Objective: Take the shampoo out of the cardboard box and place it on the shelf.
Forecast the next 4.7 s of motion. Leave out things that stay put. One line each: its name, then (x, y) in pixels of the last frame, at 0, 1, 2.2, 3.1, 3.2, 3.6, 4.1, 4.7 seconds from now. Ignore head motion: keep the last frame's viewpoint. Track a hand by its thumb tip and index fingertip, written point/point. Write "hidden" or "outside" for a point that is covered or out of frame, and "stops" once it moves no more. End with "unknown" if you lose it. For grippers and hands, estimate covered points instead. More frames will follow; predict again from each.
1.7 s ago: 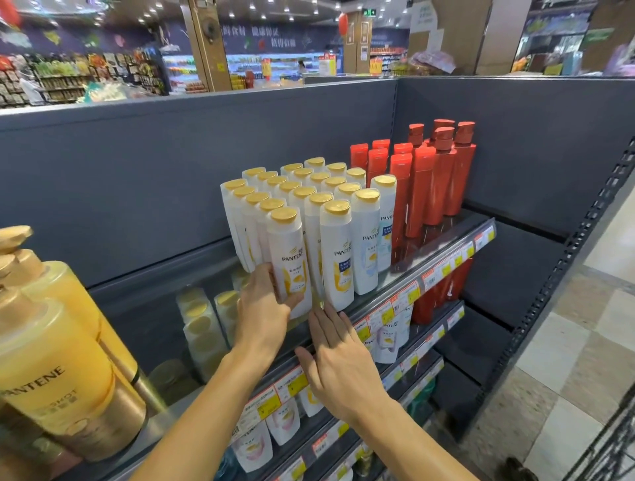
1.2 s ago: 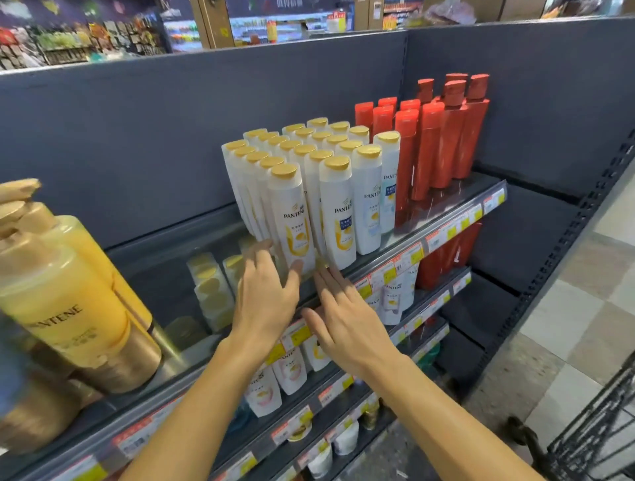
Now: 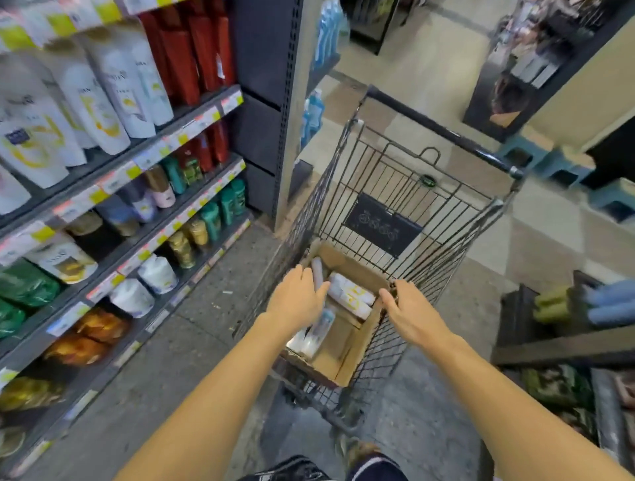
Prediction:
white Pantene bottle with gold cap: (346, 300) (344, 298) (349, 299) (190, 307) (123, 321) outside outside outside
white Pantene bottle with gold cap: (354, 289) (349, 283) (359, 288) (246, 271) (198, 276) outside outside outside
left hand: (325, 282)/(310, 277) (353, 298)/(340, 302) (357, 304)/(344, 303) (213, 305)/(176, 299) (158, 312)/(110, 310) outside outside outside
right hand: (382, 288)/(393, 302) (359, 290)/(356, 284) (358, 299)/(362, 288) (244, 289)/(248, 255) (197, 296)/(199, 255) outside outside outside

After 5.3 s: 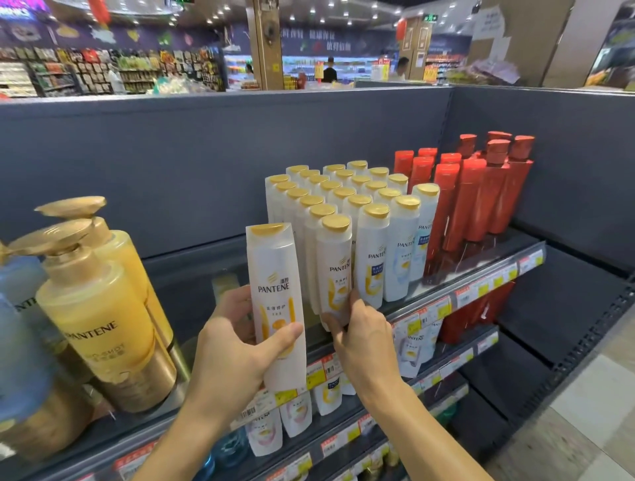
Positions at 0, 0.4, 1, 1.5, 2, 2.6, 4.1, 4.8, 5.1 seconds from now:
white Pantene bottle with gold cap: (277, 306) (279, 305) (278, 286) (275, 285) (271, 294) (325, 277) (349, 266) stops
white Pantene bottle with gold cap: (334, 272) (333, 268) (326, 259) (322, 254) (323, 256) (319, 246) stops
left hand: (302, 330)/(273, 290) (306, 327)/(275, 286) (305, 310)/(273, 267) (300, 308)/(268, 266) (294, 315)/(263, 278) (346, 303)/(319, 274) (322, 280)/(286, 256) (245, 225)/(207, 220) (237, 238)/(201, 229)
right hand: (327, 309)/(344, 297) (324, 302)/(344, 293) (320, 293)/(340, 287) (317, 291)/(335, 283) (319, 301)/(336, 288) (370, 339)/(399, 304) (376, 317)/(412, 284) (238, 126)/(254, 91) (221, 177)/(233, 159)

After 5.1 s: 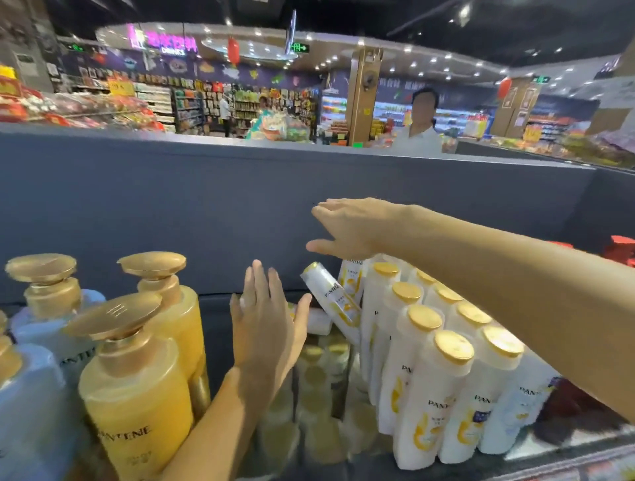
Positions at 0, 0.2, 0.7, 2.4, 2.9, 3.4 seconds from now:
white Pantene bottle with gold cap: (314, 320) (314, 320) (295, 308) (335, 276) (332, 277) (326, 279)
white Pantene bottle with gold cap: (333, 300) (333, 300) (342, 297) hidden (367, 276) (364, 280)
left hand: (305, 307)/(269, 286) (302, 297)/(267, 275) (295, 301)/(271, 309) (335, 292)/(322, 261) (336, 289)/(319, 260) (333, 292)/(307, 260)
right hand: (306, 242)/(322, 220) (298, 247)/(306, 233) (316, 272)/(307, 269) unknown

